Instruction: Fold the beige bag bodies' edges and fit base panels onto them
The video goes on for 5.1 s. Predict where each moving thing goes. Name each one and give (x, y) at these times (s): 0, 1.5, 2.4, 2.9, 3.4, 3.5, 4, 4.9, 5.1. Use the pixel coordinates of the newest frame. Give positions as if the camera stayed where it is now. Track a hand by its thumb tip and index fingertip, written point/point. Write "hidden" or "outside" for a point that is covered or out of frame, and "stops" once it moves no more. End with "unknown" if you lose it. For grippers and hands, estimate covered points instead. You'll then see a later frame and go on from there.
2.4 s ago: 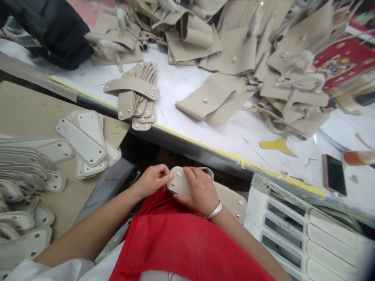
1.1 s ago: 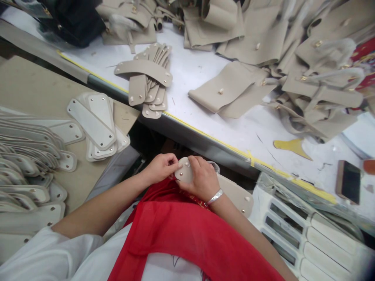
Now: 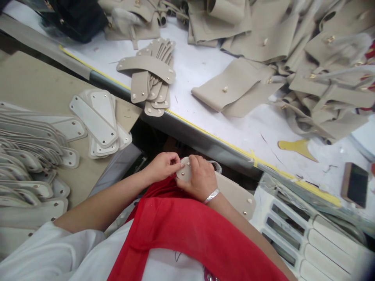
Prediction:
beige bag with studded base panel: (217, 187) (217, 187) (221, 191) (227, 195) (224, 194) (224, 193) (223, 192) (212, 186) (210, 188)
left hand: (184, 165)/(179, 168) (195, 173)/(205, 154) (243, 223)/(251, 194) (250, 225)/(255, 199) (253, 226)/(254, 199) (254, 228)/(254, 200) (253, 210)/(254, 195) (212, 176)/(205, 170) (212, 175)/(205, 171)
right hand: (179, 176)/(188, 160) (252, 207)/(261, 192) (259, 215)/(254, 204) (275, 221)/(271, 221) (261, 214)/(261, 223) (261, 213)/(261, 223) (262, 213)/(264, 216) (223, 184)/(226, 185) (223, 182)/(225, 184)

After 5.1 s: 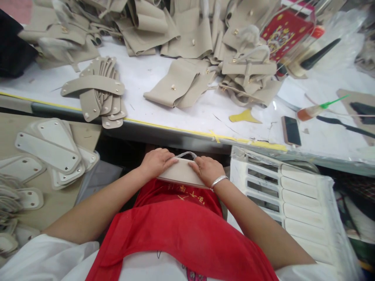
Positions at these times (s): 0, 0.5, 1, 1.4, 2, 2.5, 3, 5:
beige bag with studded base panel: (182, 172) (183, 170) (183, 171) (183, 169) (190, 170) (193, 171) (191, 172) hidden
left hand: (177, 160)/(174, 160) (178, 182)/(181, 155) (180, 183)/(180, 158) (181, 178)/(180, 158) (182, 169)/(179, 159) (197, 170)/(194, 161) (198, 163)/(195, 163) unknown
right hand: (189, 163)/(195, 165) (188, 188)/(189, 158) (187, 180)/(191, 160) (188, 167)/(194, 163) (203, 175)/(205, 163) (205, 166)/(206, 165) (199, 167)/(203, 165) unknown

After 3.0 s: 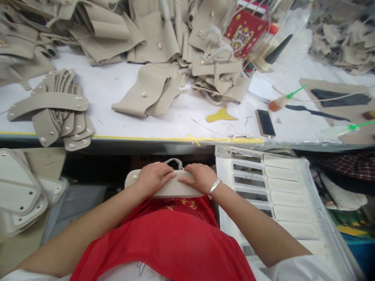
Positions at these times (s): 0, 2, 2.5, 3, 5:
beige bag with studded base panel: (170, 183) hidden hidden (91, 182) hidden

